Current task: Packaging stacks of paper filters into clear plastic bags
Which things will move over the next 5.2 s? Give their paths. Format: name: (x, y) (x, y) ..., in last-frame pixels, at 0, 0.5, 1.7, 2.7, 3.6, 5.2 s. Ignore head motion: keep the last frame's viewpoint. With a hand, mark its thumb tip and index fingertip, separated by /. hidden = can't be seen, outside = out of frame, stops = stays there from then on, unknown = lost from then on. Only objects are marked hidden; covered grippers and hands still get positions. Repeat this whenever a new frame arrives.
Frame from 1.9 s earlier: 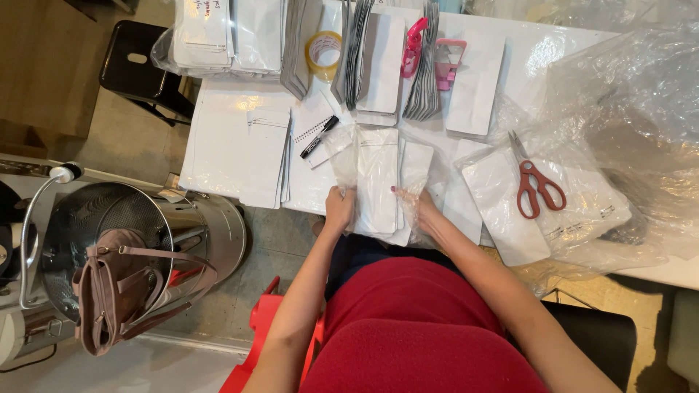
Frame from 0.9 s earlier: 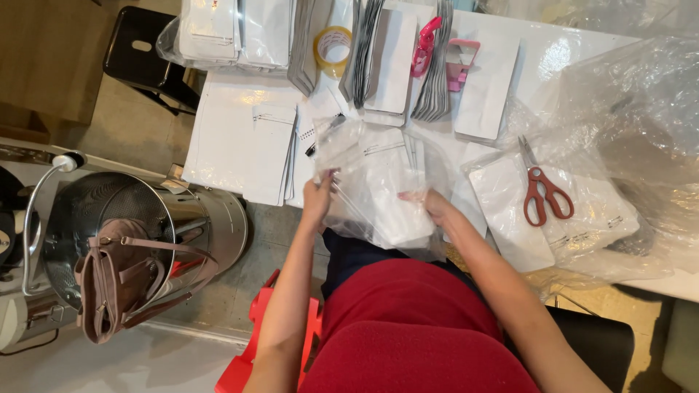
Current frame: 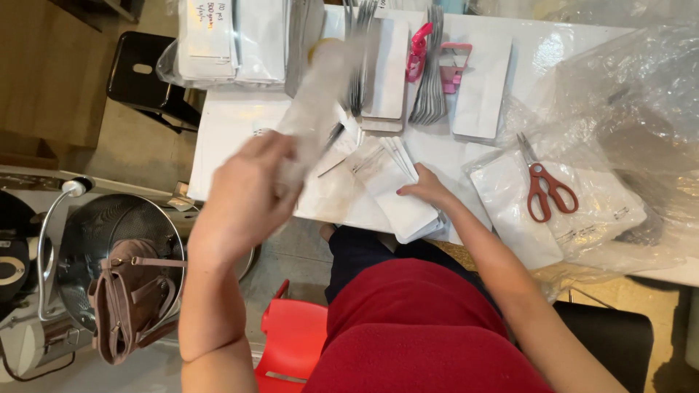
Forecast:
empty clear plastic bag: (317, 115) (409, 148) (383, 187) (378, 194) (379, 188) hidden
stack of white paper pouches: (398, 190) (396, 185) (398, 183) (398, 183) (399, 181) (414, 179)
left hand: (297, 182)/(299, 161) (384, 112)/(393, 104) (359, 163)/(358, 160) (355, 177)/(355, 173) (349, 167)/(348, 161) (493, 211)/(478, 208)
right hand: (394, 193)/(405, 172) (392, 183)/(403, 157) (405, 185)/(415, 171) (409, 182)/(416, 176) (406, 182)/(418, 172) outside

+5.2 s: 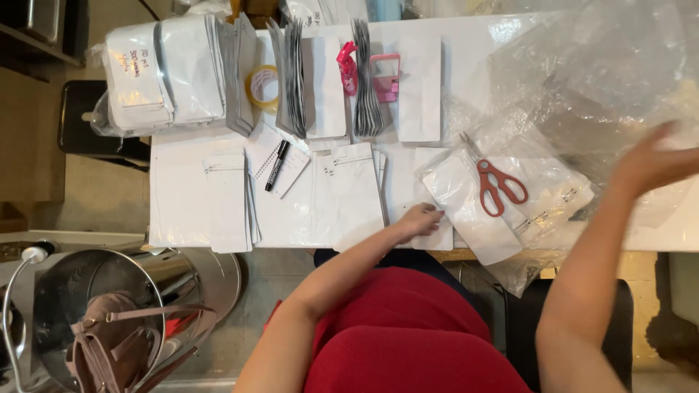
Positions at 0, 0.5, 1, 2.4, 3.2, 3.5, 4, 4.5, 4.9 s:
red-handled scissors: (491, 177) (496, 173) (510, 172) (514, 160) (566, 154) (559, 159) (530, 172) (537, 205) (537, 205)
clear plastic bag of white pouches: (507, 199) (509, 205) (499, 203) (502, 201) (507, 191) (504, 197) (468, 211) (461, 212) (478, 205)
single white paper pouch: (430, 194) (434, 200) (437, 224) (303, 199) stops
left hand: (444, 212)/(433, 208) (476, 199)/(456, 203) (438, 216)/(413, 186) (388, 206)/(378, 192) (496, 198)/(451, 199) (488, 196)/(445, 199) (429, 181)/(408, 174) (433, 244)/(396, 209) (453, 222)/(426, 206)
right hand: (678, 114)/outside (490, 186)/(502, 168) (501, 178)/(515, 163) (504, 167)/(517, 155) (558, 157)/(582, 148) (559, 170)/(552, 142) (527, 182)/(531, 172) (513, 233)/(525, 238) (545, 225)/(545, 231)

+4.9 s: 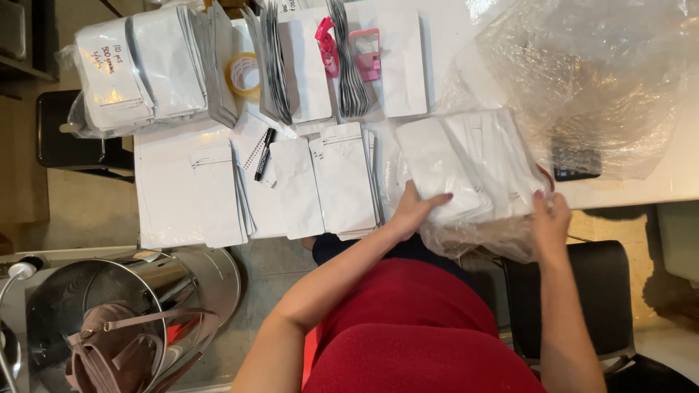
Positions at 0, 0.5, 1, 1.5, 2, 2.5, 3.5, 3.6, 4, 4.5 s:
clear plastic bag of white pouches: (472, 178) (490, 165) (446, 172) (436, 171) (432, 170) (438, 168) (440, 167) (439, 168) (438, 173) (443, 173)
stack of white paper pouches: hidden hidden hidden (426, 135) (426, 135) (426, 135) (438, 129) (437, 130) (439, 131) (447, 132)
left hand: (448, 193)/(421, 182) (432, 150)/(416, 137) (423, 131)/(425, 118) (359, 136)/(362, 119) (365, 160)/(367, 161) (389, 178)/(394, 175) (398, 162)/(399, 155) (398, 162)/(405, 150) (412, 184)/(411, 136) (405, 160)/(423, 140)
right hand: (538, 191)/(539, 198) (577, 171)/(582, 179) (434, 232)/(431, 235) (382, 252)/(375, 232) (373, 184)/(380, 183) (393, 181)/(395, 187) (437, 220)/(454, 192) (437, 221)/(453, 192) (464, 225)/(459, 181) (479, 222)/(475, 178)

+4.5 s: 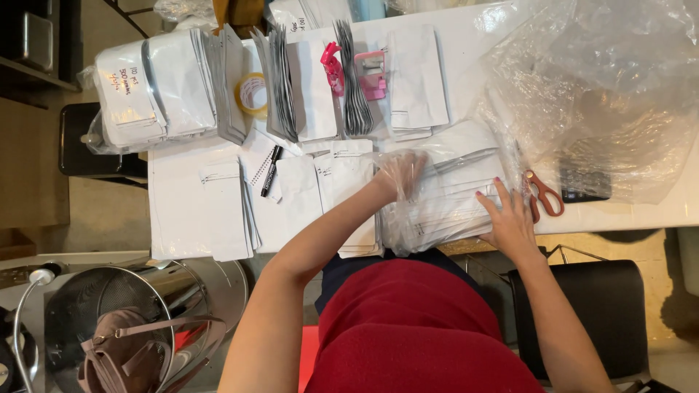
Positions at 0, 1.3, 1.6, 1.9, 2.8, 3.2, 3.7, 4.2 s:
stack of white paper pouches: (448, 151) (443, 155) (443, 166) (429, 183) (353, 251) (312, 262) (267, 238) (261, 209)
thin stack of white pouches: (416, 81) (416, 81) (416, 81) (416, 81) (414, 82) (413, 87) (407, 84) (403, 92)
left hand: (408, 174)/(426, 155) (431, 165)/(426, 160) (440, 185)/(429, 173) (429, 198)/(419, 182) (341, 258)/(341, 265) (312, 265)/(316, 277) (284, 242)/(294, 242) (286, 215)/(302, 203)
right hand: (482, 238)/(478, 195) (430, 215)/(463, 166) (431, 218)/(472, 169) (437, 217)/(482, 170) (405, 86)/(445, 71) (398, 91)/(434, 66) (395, 95)/(415, 71) (278, 215)/(307, 174)

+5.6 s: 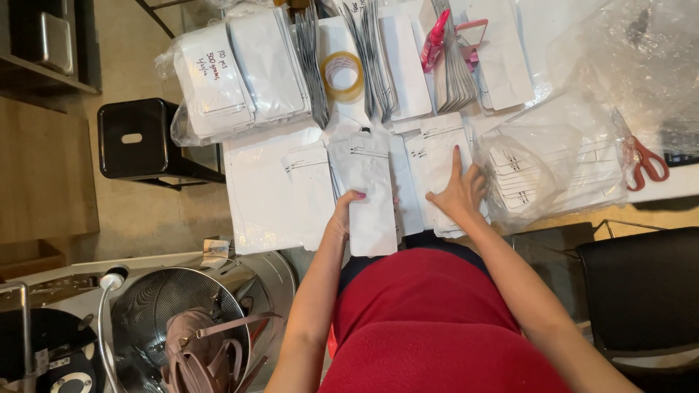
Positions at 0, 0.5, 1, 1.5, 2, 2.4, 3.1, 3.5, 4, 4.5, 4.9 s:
stack of white paper pouches: (449, 171) (445, 177) (432, 184) (405, 181) stops
stack of white paper pouches: (366, 191) (377, 193) (384, 190) (389, 186) (387, 189) (388, 187) (386, 189) stops
left hand: (366, 197)/(391, 186) (397, 198)/(383, 178) (400, 189)/(383, 170) (403, 174)/(383, 169) (410, 177)/(375, 164) (418, 181)/(380, 162) (413, 187)/(374, 161) stops
right hand: (428, 196)/(457, 147) (431, 196)/(453, 149) (421, 200)/(435, 154) (395, 185)/(403, 168) (397, 193)/(402, 165) (414, 181)/(412, 174) (419, 181)/(426, 159) (433, 179)/(424, 163) (415, 180)/(416, 179) (409, 178)/(407, 177) (422, 176)/(407, 170)

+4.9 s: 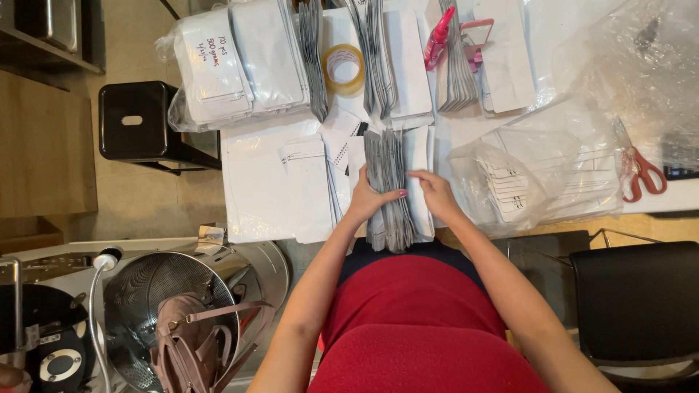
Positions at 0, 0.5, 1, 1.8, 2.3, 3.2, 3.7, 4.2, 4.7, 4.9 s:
right hand: (420, 179)/(406, 172) (409, 171)/(402, 172) (407, 172)/(404, 168) (414, 173)/(401, 166) (401, 174)/(403, 167) (425, 174)/(406, 160) (401, 176)/(403, 172) (412, 175)/(398, 165) (394, 178)/(397, 166) (393, 179)/(397, 167)

